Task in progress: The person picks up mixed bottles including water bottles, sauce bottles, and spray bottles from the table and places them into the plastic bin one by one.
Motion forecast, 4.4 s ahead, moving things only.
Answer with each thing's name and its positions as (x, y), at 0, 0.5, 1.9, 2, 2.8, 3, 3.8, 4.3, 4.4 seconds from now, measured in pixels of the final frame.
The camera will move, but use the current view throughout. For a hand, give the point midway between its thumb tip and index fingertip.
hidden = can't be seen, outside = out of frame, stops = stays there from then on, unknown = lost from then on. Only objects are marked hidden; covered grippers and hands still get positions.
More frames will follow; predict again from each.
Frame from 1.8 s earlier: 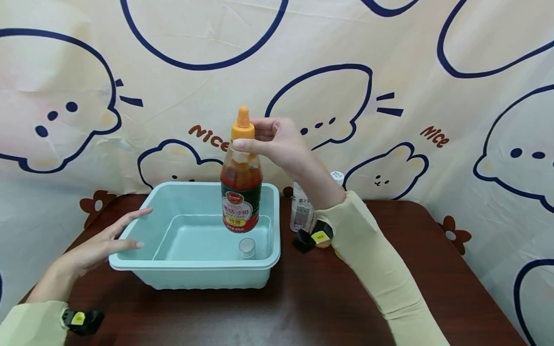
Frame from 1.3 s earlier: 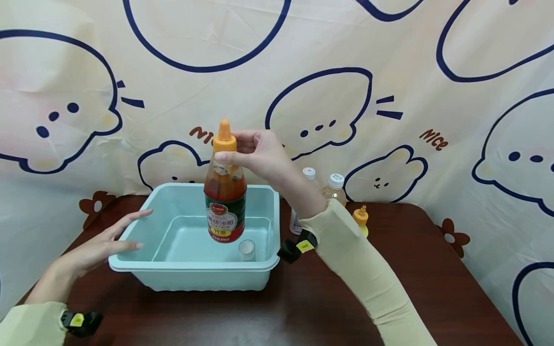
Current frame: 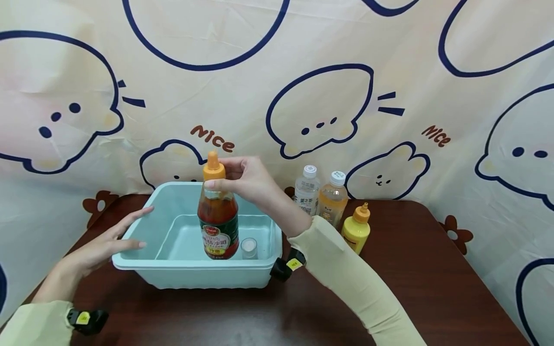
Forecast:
red ketchup bottle with orange cap: (218, 213) (217, 221) (219, 233) (219, 235) (220, 241) stops
right hand: (203, 173) (203, 183) (202, 207) (203, 209) (203, 221) (204, 223) (208, 221) stops

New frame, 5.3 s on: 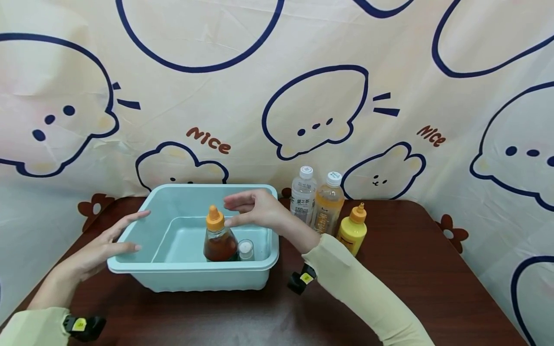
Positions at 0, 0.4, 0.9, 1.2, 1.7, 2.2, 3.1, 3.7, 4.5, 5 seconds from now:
right hand: (220, 211) (230, 206) (245, 199) (256, 196) (269, 195) (279, 195) (309, 189) (324, 187) (345, 187) (352, 192)

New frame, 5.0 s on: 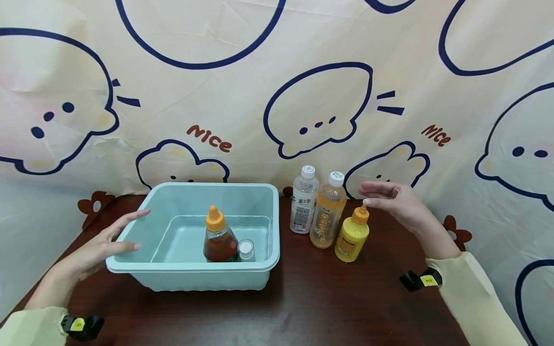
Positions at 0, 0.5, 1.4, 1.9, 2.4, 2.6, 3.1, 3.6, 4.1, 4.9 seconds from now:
yellow mustard squeeze bottle: (352, 236) (352, 236) (352, 236) (354, 235) (355, 235) (355, 236) (357, 238) (358, 243) stops
right hand: (355, 192) (355, 200) (348, 213) (348, 215) (349, 216) (350, 216) (352, 216) (350, 217) (347, 216) (333, 210)

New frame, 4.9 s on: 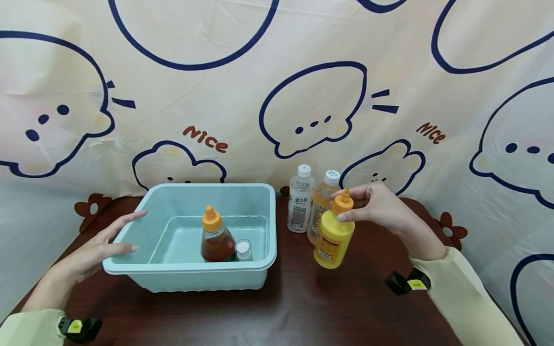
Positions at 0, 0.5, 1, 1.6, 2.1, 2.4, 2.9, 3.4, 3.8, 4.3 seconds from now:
yellow mustard squeeze bottle: (334, 235) (323, 226) (316, 214) (305, 202) (293, 194) (289, 191) (277, 186) (264, 186) (258, 189) (253, 198)
right hand: (329, 208) (318, 198) (310, 184) (299, 170) (288, 160) (284, 157) (272, 153) (258, 153) (250, 158) (241, 166)

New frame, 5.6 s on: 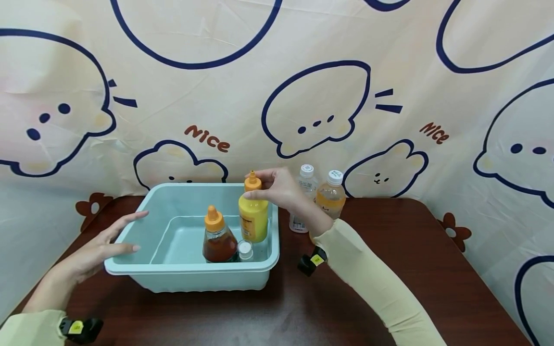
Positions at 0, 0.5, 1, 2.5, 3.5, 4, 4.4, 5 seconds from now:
yellow mustard squeeze bottle: (254, 213) (253, 217) (252, 221) (248, 227) stops
right hand: (240, 186) (239, 191) (238, 197) (233, 205) (233, 209) (234, 211) (234, 209) (240, 201)

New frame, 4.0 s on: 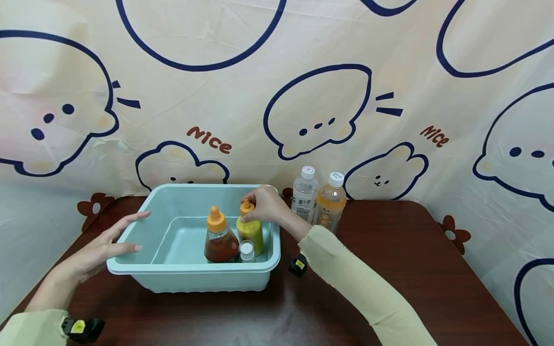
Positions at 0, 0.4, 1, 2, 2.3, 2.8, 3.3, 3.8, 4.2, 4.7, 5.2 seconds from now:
right hand: (235, 212) (235, 209) (242, 202) (259, 188) (266, 181) (279, 172) (294, 164) (312, 160) (323, 162) (329, 167) (330, 175)

